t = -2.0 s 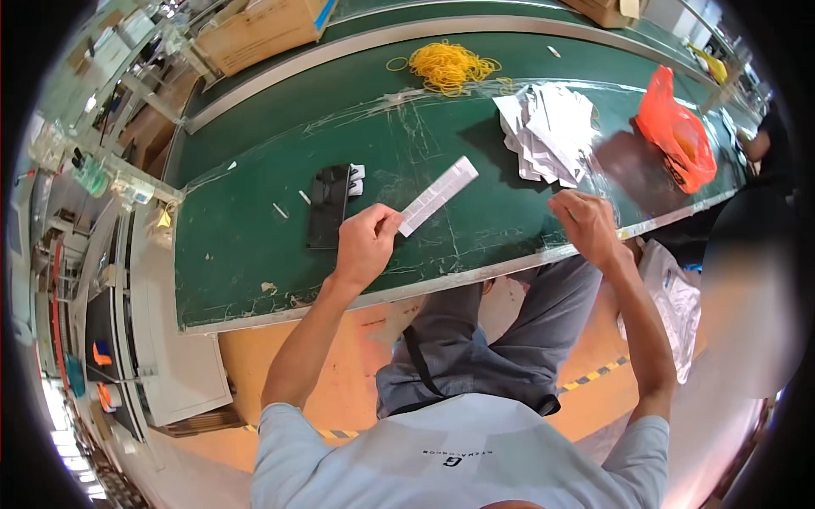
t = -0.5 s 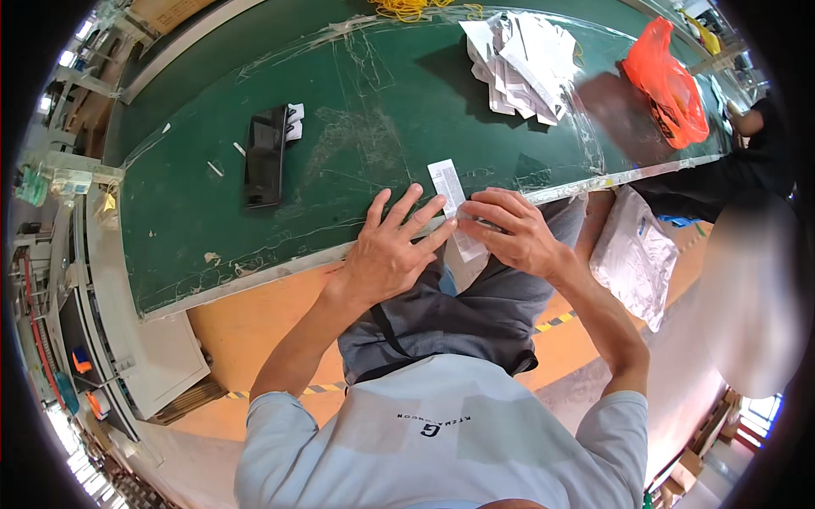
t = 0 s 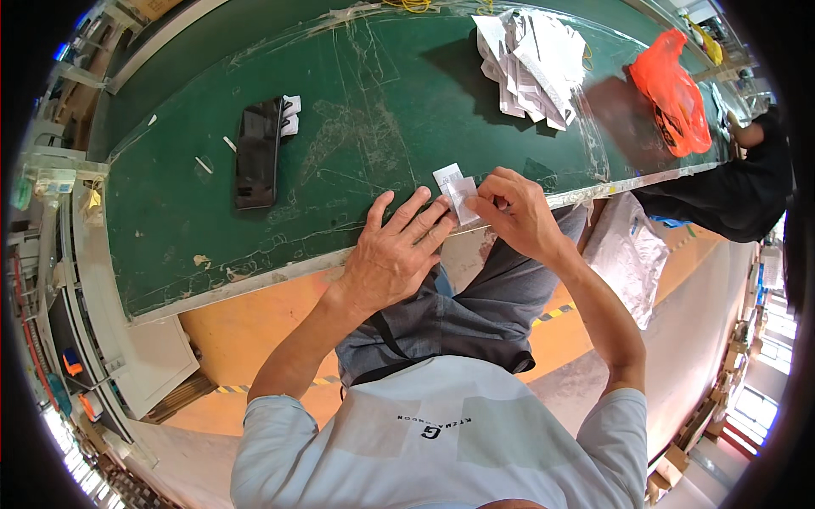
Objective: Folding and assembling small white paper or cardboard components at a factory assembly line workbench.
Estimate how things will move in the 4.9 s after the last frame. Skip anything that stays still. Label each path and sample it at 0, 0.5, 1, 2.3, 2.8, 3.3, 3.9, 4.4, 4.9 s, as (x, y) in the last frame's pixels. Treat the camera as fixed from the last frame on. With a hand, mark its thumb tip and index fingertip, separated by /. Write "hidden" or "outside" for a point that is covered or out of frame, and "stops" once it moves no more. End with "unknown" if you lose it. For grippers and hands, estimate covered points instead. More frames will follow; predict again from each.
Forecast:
left hand: (436, 259)/(453, 224) (434, 257)/(454, 223) (431, 251)/(453, 219) (437, 262)/(467, 205) (427, 261)/(469, 218) (424, 261)/(463, 217) (415, 259)/(454, 219) (417, 253)/(445, 216) (418, 249)/(443, 201)
right hand: (471, 207)/(478, 206) (466, 191)/(484, 198) (460, 186)/(484, 194) (474, 201)/(490, 203) (482, 202)/(488, 191) (479, 231)/(476, 206) (471, 232)/(464, 215) (470, 221)/(472, 211) (463, 206)/(481, 207)

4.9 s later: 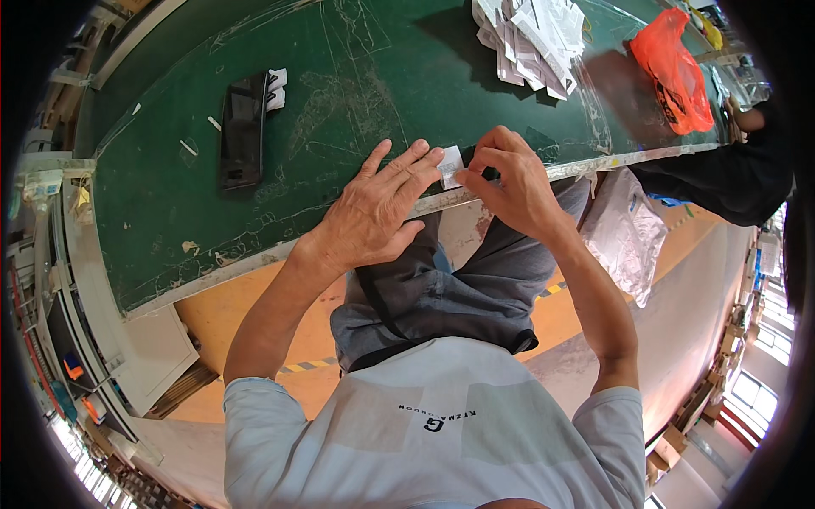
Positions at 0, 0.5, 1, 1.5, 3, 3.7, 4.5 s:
white printed paper strip: (451, 168) (452, 164) (454, 164) (452, 167) (447, 156) (446, 155) (438, 140)
left hand: (414, 224)/(440, 173) (412, 222)/(446, 167) (412, 221)/(447, 173) (439, 207)/(443, 175) (442, 181)/(442, 162) (436, 153)/(433, 148) (430, 132)/(424, 129)
right hand: (461, 178)/(479, 179) (460, 175)/(477, 170) (460, 241)/(450, 211) (472, 200)/(474, 176) (464, 187)/(460, 166) (456, 153)/(462, 146) (454, 137)/(455, 134)

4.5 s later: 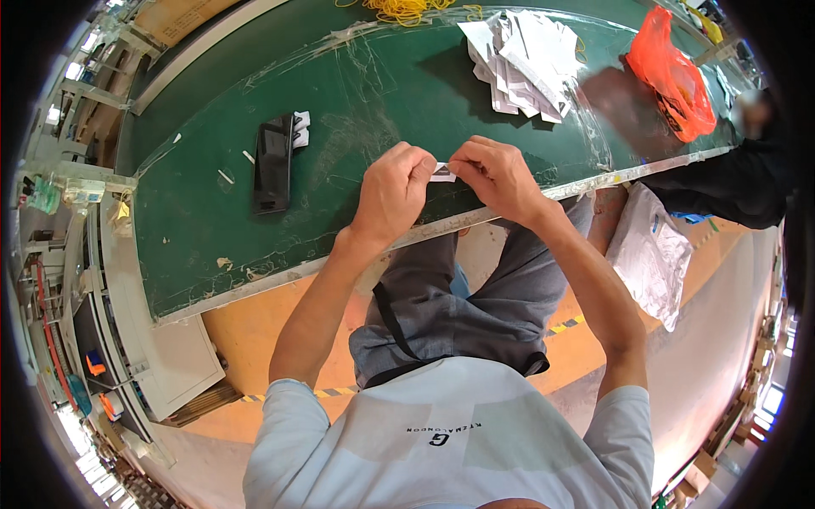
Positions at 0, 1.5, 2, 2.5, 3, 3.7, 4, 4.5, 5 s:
white printed paper strip: (442, 172) (436, 150) (423, 149) (345, 180) (307, 150) (300, 154) stops
left hand: (433, 164)/(429, 162) (441, 152)/(438, 155) (427, 150)/(425, 166) (354, 178)/(348, 205) (308, 202)/(281, 181) (253, 196)/(294, 135) (332, 207)/(333, 126) (449, 230)/(395, 137) (342, 169)/(381, 124)
right hand: (456, 168)/(457, 165) (454, 153)/(454, 152) (439, 150)/(442, 162) (367, 171)/(378, 185) (318, 148)/(336, 158) (372, 163)/(371, 159) (386, 161)/(385, 155) (400, 149)/(395, 155) (432, 152)/(427, 160)

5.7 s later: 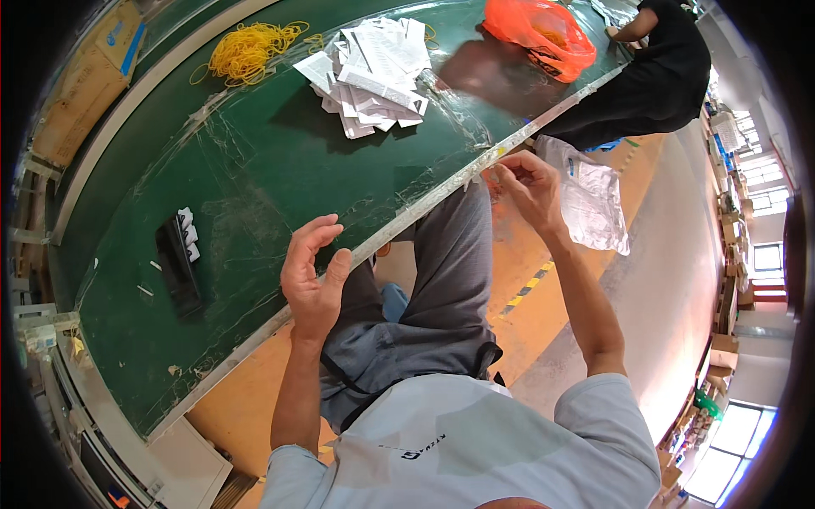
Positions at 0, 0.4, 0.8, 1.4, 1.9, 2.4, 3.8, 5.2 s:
white printed paper strip: hidden hidden hidden hidden hidden hidden (346, 160) (297, 221)
left hand: (346, 252)/(333, 227) (349, 251)/(341, 233) (347, 247)/(344, 238) (344, 246)/(344, 239) (344, 247)/(346, 240) (340, 243)/(340, 237) (316, 174)/(304, 151) (282, 240)/(278, 224)
right hand: (496, 169)/(496, 167) (483, 177)/(487, 176) (502, 165)/(492, 166) (487, 164)/(485, 163) (478, 181)/(482, 172) (504, 177)/(494, 179) (386, 166)/(371, 142) (315, 228)/(320, 219)

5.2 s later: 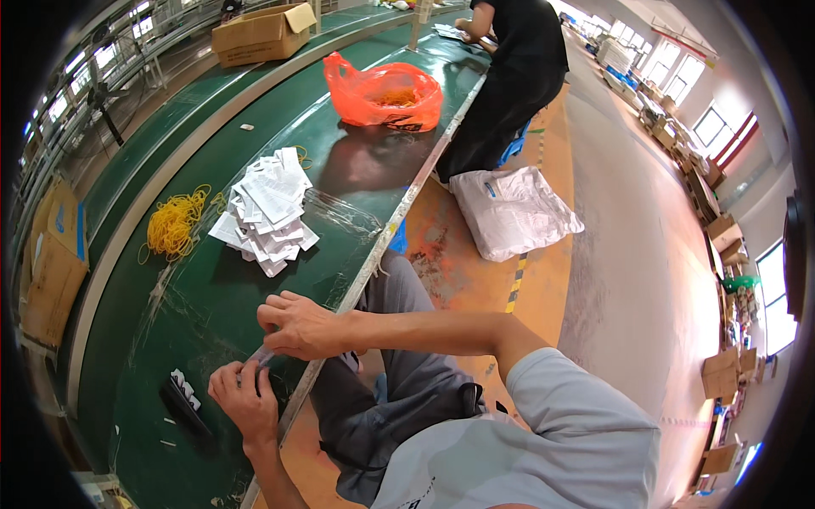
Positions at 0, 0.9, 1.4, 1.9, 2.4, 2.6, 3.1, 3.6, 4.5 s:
left hand: (258, 373)/(249, 362) (263, 379)/(257, 369) (253, 362)/(246, 370) (249, 357)/(243, 372) (248, 353)/(240, 366) (243, 358)/(235, 373) (239, 357)/(230, 372) (305, 381)/(290, 349) (278, 407)/(260, 375)
right hand: (279, 355)/(278, 347) (310, 347)/(304, 342) (295, 331)/(300, 323) (294, 328)/(301, 323) (296, 354)/(273, 352) (299, 365)/(277, 354) (324, 353)/(297, 336) (323, 354)/(300, 341) (334, 341)/(300, 333)

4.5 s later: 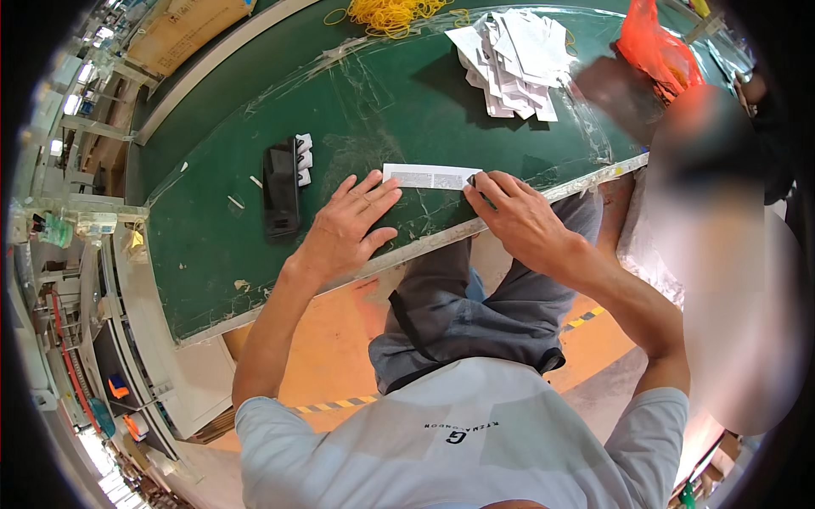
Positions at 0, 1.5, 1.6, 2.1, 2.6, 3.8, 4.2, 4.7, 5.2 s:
white printed paper strip: (432, 177) (433, 172) (424, 174) (418, 165) (409, 162) (442, 211) (448, 222) (451, 209) (434, 209)
left hand: (389, 234)/(399, 193) (398, 180)/(406, 165) (387, 186)/(395, 169) (384, 180)/(391, 162) (381, 169)/(388, 159) (438, 259)/(443, 268) (439, 270)/(445, 228) (443, 279)/(453, 242) (424, 267)/(434, 236)
right hand: (495, 216)/(473, 185) (473, 183)/(471, 167) (462, 180)/(457, 165) (442, 162)/(432, 148) (411, 176)/(421, 148) (471, 243)/(447, 231) (479, 249)/(456, 232) (466, 229)/(465, 222) (443, 219)/(458, 217)

